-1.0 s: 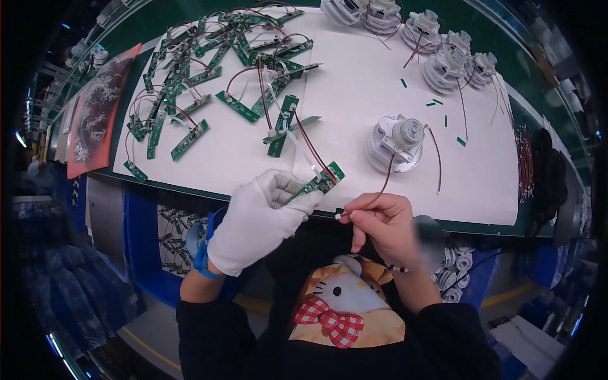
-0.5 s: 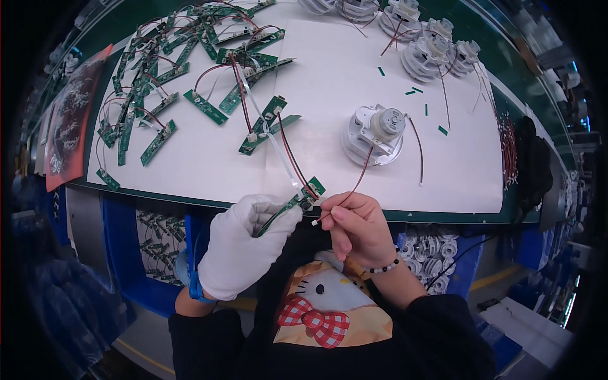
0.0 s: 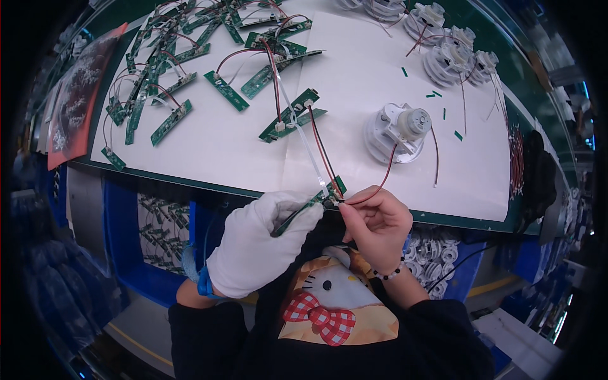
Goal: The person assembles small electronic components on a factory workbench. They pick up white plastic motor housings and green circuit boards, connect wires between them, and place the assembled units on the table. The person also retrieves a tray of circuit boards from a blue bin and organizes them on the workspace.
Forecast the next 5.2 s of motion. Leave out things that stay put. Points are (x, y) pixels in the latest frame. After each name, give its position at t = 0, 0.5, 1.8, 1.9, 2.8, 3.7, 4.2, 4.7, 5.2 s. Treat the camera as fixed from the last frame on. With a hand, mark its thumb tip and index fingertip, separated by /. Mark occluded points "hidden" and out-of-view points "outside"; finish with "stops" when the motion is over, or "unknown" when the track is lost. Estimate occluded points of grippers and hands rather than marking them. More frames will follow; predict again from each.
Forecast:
green circuit board with attached wires: (316, 200) (322, 199) (319, 202) (307, 197) (309, 192) (330, 197) (340, 199) (343, 207) (349, 202)
loose red and black wire: hidden hidden hidden hidden (482, 123) (389, 186) (387, 199) (376, 199) (388, 183)
left hand: (312, 214)/(305, 202) (317, 216)/(313, 203) (302, 212)/(303, 202) (291, 205)/(293, 202) (292, 201)/(292, 194) (313, 209)/(311, 194) (324, 227)/(324, 214) (329, 237)/(328, 220) (330, 238)/(330, 214)
right hand: (344, 209)/(348, 205) (342, 201)/(352, 201) (351, 228)/(353, 199) (408, 198)/(415, 187) (526, 121)/(528, 94) (374, 190)/(377, 189) (369, 195)/(373, 196) (376, 202)/(379, 197) (376, 186)/(380, 172)

